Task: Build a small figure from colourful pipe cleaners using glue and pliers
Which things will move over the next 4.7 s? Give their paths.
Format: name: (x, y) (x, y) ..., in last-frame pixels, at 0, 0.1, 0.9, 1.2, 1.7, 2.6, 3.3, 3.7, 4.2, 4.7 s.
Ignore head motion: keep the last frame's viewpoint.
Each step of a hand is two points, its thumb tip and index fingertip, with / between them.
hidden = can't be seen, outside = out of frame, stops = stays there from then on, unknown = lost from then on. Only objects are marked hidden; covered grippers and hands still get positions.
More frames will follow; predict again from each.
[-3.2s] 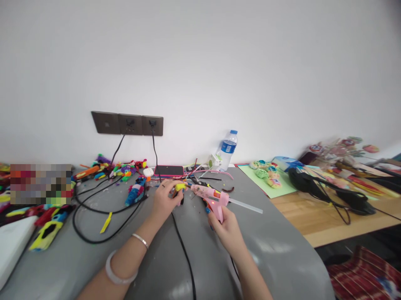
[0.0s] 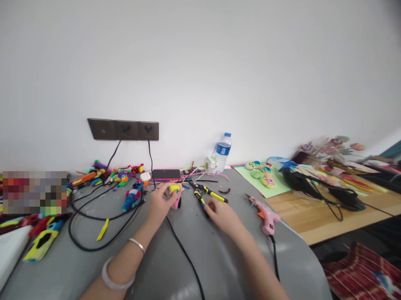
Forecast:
black and yellow pliers: (204, 195) (204, 195) (212, 186) (205, 172) (196, 180) (199, 180) (202, 182) (209, 186) stops
small yellow and pink pipe cleaner piece: (175, 188) (175, 188) (173, 187) (173, 186) (167, 183) (164, 184) (165, 184) (172, 188) (174, 191) (176, 191)
left hand: (173, 192)/(177, 186) (173, 192)/(177, 186) (173, 190)/(175, 186) (172, 189)/(175, 184) (167, 186)/(170, 182) (164, 187)/(167, 184) (164, 188)/(168, 183) (169, 192)/(174, 188) (171, 194)/(176, 189) (173, 194)/(178, 191)
right hand: (205, 204)/(207, 209) (201, 205)/(204, 206) (208, 199)/(206, 198) (198, 185)/(197, 183) (194, 189)/(191, 186) (195, 190)/(194, 189) (202, 187)/(200, 191) (192, 187)/(189, 187) (184, 189)/(181, 190) (186, 187)/(184, 190)

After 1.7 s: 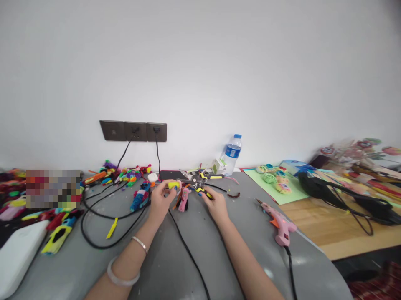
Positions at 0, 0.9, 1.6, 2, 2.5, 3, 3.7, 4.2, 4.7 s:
black and yellow pliers: (204, 182) (207, 183) (210, 185) (217, 190) (217, 190) (217, 190) (217, 190) (217, 190) (206, 191)
small yellow and pink pipe cleaner piece: (174, 184) (171, 185) (173, 186) (179, 190) (181, 193) (183, 194) (182, 190) (181, 191) (179, 188)
left hand: (174, 188)/(177, 184) (171, 189)/(175, 185) (171, 190)/(175, 185) (176, 194)/(181, 190) (178, 196)/(183, 191) (180, 196)/(185, 193) (181, 194)/(184, 190) (181, 195)/(185, 193) (180, 192)/(182, 190)
right hand: (201, 192)/(199, 189) (202, 193)/(202, 191) (210, 190)/(208, 194) (200, 190)/(197, 190) (192, 191)/(188, 193) (194, 190)/(192, 193) (191, 191)/(187, 192) (198, 192)/(186, 190) (212, 192)/(208, 192)

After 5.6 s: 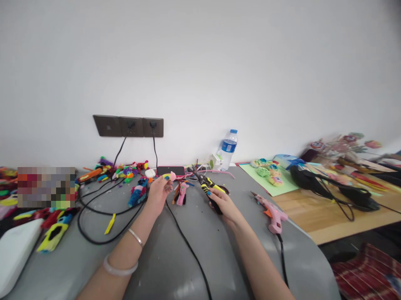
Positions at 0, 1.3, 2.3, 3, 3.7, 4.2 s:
small yellow and pink pipe cleaner piece: (169, 177) (177, 184) stops
left hand: (170, 177)/(168, 179) (176, 189)/(180, 186) stops

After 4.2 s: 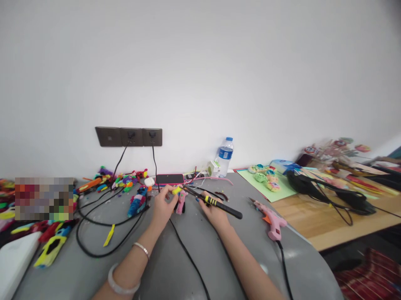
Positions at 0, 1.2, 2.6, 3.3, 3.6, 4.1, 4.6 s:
left hand: (176, 194)/(177, 193) (179, 193)/(176, 193) (181, 192)/(172, 194) (182, 192)/(169, 197) stops

